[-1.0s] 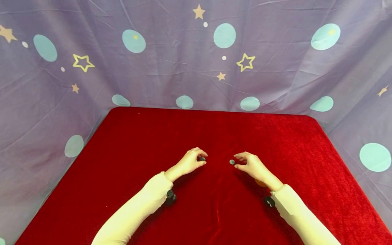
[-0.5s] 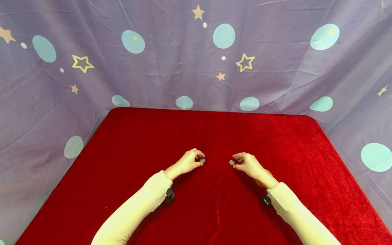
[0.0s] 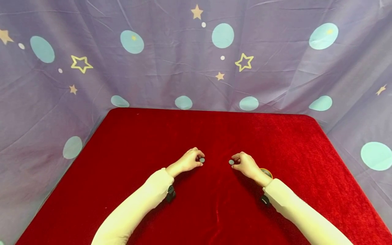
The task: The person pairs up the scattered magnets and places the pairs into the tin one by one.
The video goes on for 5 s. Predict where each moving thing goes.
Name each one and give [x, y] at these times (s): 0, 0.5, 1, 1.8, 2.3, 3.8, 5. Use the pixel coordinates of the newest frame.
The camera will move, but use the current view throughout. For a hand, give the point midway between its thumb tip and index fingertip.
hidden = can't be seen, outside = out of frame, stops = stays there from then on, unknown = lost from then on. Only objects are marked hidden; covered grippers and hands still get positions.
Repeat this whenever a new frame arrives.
small gray disc magnet: [202, 160] [202, 160] [203, 161] [207, 164] [211, 166] [214, 168] [216, 167]
small gray disc magnet: [232, 162] [231, 163] [231, 163] [224, 166] [221, 166] stops
left hand: [199, 161] [200, 161] [199, 162] [203, 166] [207, 168] [211, 169] [216, 169]
right hand: [228, 163] [228, 164] [228, 165] [221, 167] [217, 168] [216, 169] [244, 172]

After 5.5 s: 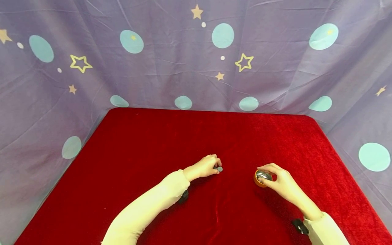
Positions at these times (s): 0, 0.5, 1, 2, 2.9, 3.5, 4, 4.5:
small gray disc magnet: [216, 167] [216, 167] [217, 167] [227, 165] [248, 170] [256, 171] [259, 172] hidden
small gray disc magnet: [220, 169] [221, 169] [221, 170] [232, 168] [253, 173] [260, 174] [263, 175] hidden
left hand: [216, 170] [215, 170] [215, 170] [226, 168] [247, 174] [256, 177] [258, 177] [261, 177]
right hand: [255, 175] [260, 176] stops

